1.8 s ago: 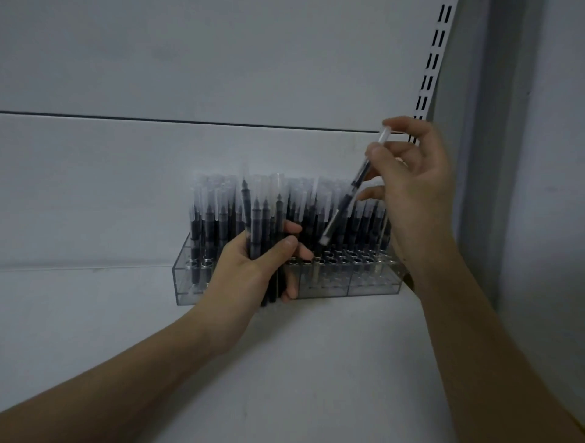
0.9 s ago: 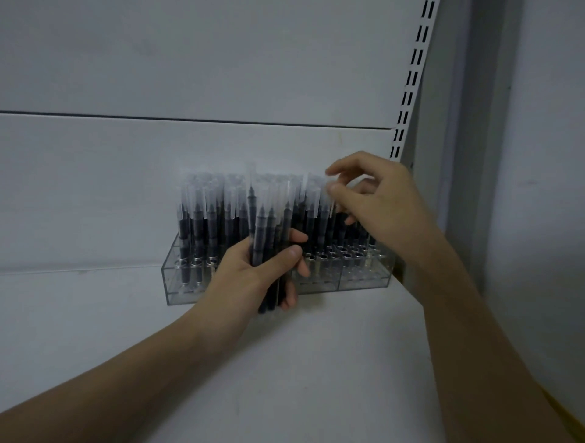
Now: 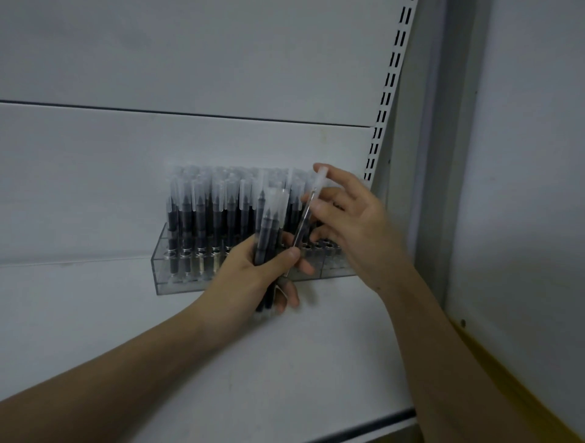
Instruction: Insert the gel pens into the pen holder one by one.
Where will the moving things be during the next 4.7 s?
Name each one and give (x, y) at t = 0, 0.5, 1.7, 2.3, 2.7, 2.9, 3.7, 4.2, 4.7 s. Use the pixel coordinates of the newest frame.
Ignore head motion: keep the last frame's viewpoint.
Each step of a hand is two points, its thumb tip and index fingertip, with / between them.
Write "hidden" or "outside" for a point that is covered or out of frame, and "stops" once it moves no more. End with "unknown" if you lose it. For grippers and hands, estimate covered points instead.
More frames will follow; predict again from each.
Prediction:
black gel pen with clear cap: (303, 226) (354, 187) hidden hidden hidden hidden hidden hidden hidden
black gel pen with clear cap: hidden hidden (286, 249) (303, 226) (366, 188) (358, 193) (333, 221) hidden hidden
left hand: (299, 249)/(298, 244) (295, 252)/(301, 244) (295, 245)/(312, 244) (294, 249)/(304, 237) (290, 247)/(302, 235) (292, 248)/(304, 235) (295, 250)/(306, 236) (296, 250)/(309, 239) (300, 253)/(312, 248)
right hand: (312, 203)/(313, 168) (358, 182)/(386, 145) (295, 217)/(290, 216) (306, 209)/(308, 194) (367, 180)/(372, 157) (361, 182)/(371, 160) (333, 203)/(336, 190) (338, 187)/(338, 186) (323, 196)/(333, 200)

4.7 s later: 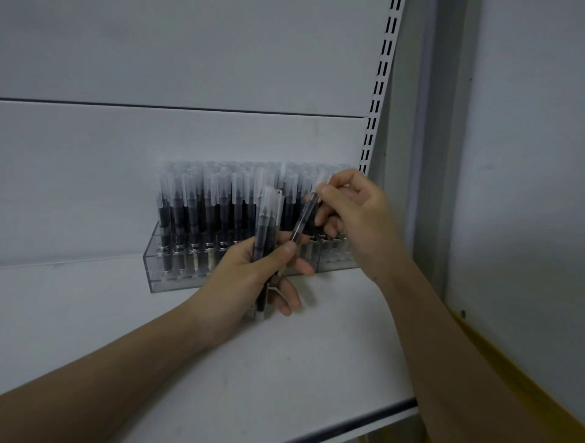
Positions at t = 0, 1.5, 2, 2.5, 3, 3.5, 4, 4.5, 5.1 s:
bunch of black gel pens: (265, 248) (264, 246) (267, 246) (268, 247) (269, 240) (269, 240) (265, 239) (264, 237) (265, 235)
black gel pen with clear cap: (303, 224) (344, 218) hidden hidden hidden hidden hidden hidden hidden
black gel pen with clear cap: hidden (282, 248) (285, 242) (342, 197) (361, 189) (345, 217) hidden hidden hidden
black gel pen with clear cap: hidden hidden hidden hidden (277, 245) (277, 246) (276, 245) (319, 205) (360, 206)
right hand: (317, 188)/(326, 191) (346, 185)/(353, 189) (288, 210)/(298, 213) (349, 168)/(361, 161) (368, 169)/(378, 159) (348, 187)/(359, 179) (285, 214)/(283, 209) (337, 177)/(332, 164) (366, 179)/(361, 168)

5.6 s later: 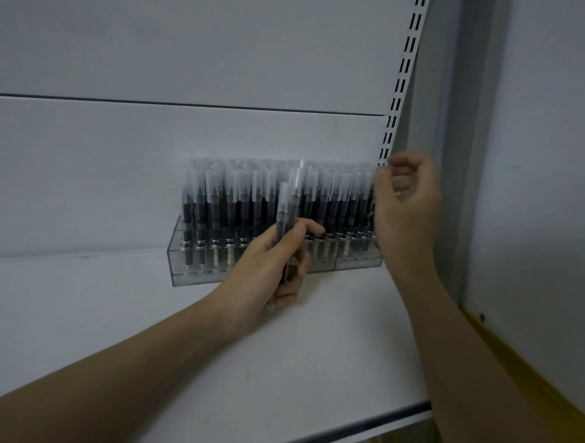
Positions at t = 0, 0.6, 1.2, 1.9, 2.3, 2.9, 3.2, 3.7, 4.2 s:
black gel pen with clear cap: hidden (303, 220) (211, 159) (171, 216) hidden hidden hidden hidden hidden
black gel pen with clear cap: hidden hidden (85, 253) (69, 274) (103, 277) (194, 265) (214, 201) (198, 219) hidden
left hand: (301, 226)/(322, 233) (306, 233)/(311, 260) (127, 235)/(154, 242) (62, 261)/(100, 254) (106, 275)/(136, 270) (174, 283)/(202, 281) (191, 308)/(177, 291) (192, 308)/(174, 288) (111, 290)/(112, 268)
right hand: (380, 166)/(387, 157) (302, 203)/(309, 188) (220, 113)/(235, 90) (164, 182)/(165, 165) (172, 250)/(167, 233) (190, 255)/(206, 216) (221, 171)/(232, 137) (194, 198)/(188, 169) (165, 159)/(162, 132)

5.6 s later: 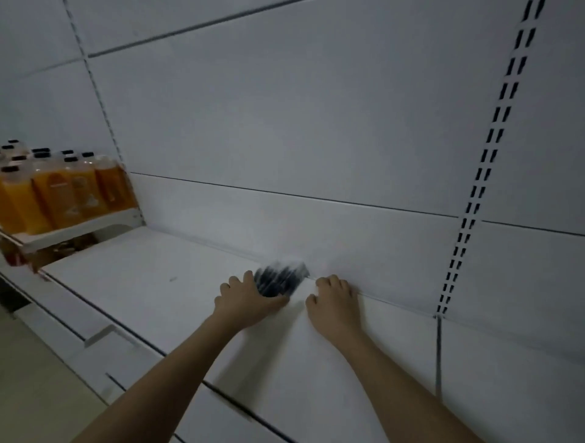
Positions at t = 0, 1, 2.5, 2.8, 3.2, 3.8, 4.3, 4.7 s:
bunch of black gel pens: (274, 282) (276, 309) hidden hidden hidden hidden hidden hidden
left hand: (287, 298)/(250, 275) (305, 330)/(303, 316) unknown
right hand: (313, 292)/(317, 288) (354, 339)/(365, 315) unknown

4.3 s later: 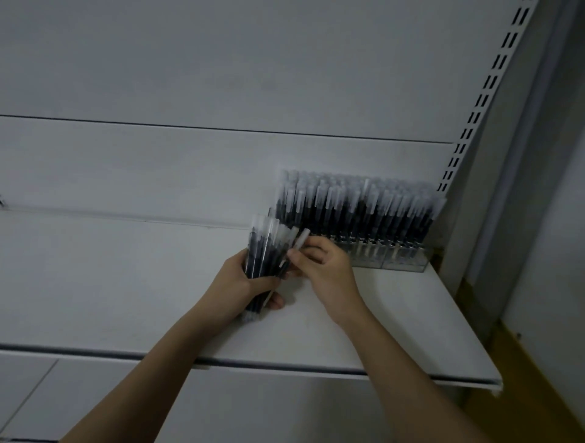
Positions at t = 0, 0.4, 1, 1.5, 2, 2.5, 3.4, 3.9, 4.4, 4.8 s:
bunch of black gel pens: (263, 266) (253, 260) (253, 260) (259, 266) (257, 267) (254, 262) (267, 258) (291, 264) (292, 265) (285, 262)
black gel pen with clear cap: (285, 265) (319, 210) (306, 221) hidden hidden hidden hidden hidden hidden hidden
black gel pen with clear cap: hidden hidden hidden (282, 263) (302, 261) (332, 206) (321, 222) hidden hidden hidden
black gel pen with clear cap: hidden hidden hidden hidden hidden hidden hidden hidden (331, 257) (351, 214)
left hand: (280, 279)/(279, 260) (270, 272)/(267, 258) (270, 271)/(267, 257) (280, 280)/(278, 264) (276, 278)/(271, 270) (271, 274)/(268, 268) (286, 265)/(287, 265) (312, 271)/(313, 269) (313, 274)/(313, 265) (306, 267)/(301, 258)
right hand: (292, 253)/(294, 244) (320, 191)/(328, 181) (301, 213)/(309, 204) (286, 259)/(286, 261) (303, 252)/(307, 251) (335, 197)/(343, 192) (317, 209)/(324, 216) (325, 239)/(324, 240) (339, 251)/(334, 251) (361, 199)/(367, 194)

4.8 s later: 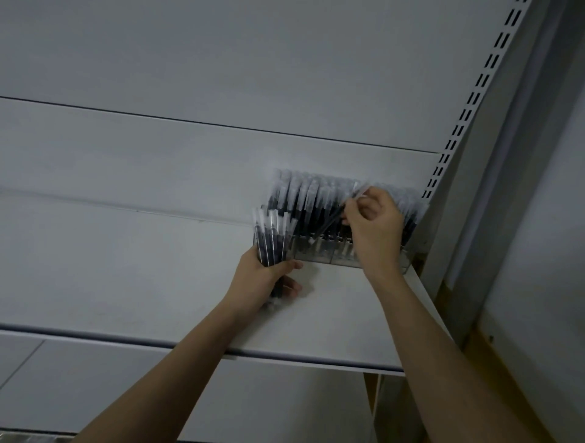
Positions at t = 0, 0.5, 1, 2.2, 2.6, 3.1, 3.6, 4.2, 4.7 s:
bunch of black gel pens: (273, 256) (274, 254) (286, 262) (275, 252) (280, 255) (282, 259) (280, 258) (281, 257) (291, 262)
black gel pen with clear cap: (339, 213) (322, 220) hidden hidden hidden hidden hidden hidden hidden
black gel pen with clear cap: hidden hidden (305, 260) (336, 208) hidden hidden hidden hidden hidden
black gel pen with clear cap: hidden hidden hidden hidden (296, 250) (315, 253) (355, 212) hidden hidden
black gel pen with clear cap: hidden hidden hidden hidden hidden hidden hidden (294, 255) (306, 262)
left hand: (293, 262)/(289, 253) (294, 263)/(289, 252) (304, 275)/(303, 273) (291, 266)/(290, 263) (296, 268)/(298, 274) (302, 270)/(304, 260) (297, 268)/(297, 261) (299, 269)/(300, 263) (309, 278)/(309, 276)
right hand: (349, 199)/(354, 194) (321, 211)/(324, 207) (315, 248)/(309, 252) (341, 194)/(350, 187) (325, 230)/(335, 225) (319, 251)/(316, 253) (368, 197)/(370, 194) (343, 229)/(344, 219) (313, 261)/(314, 260)

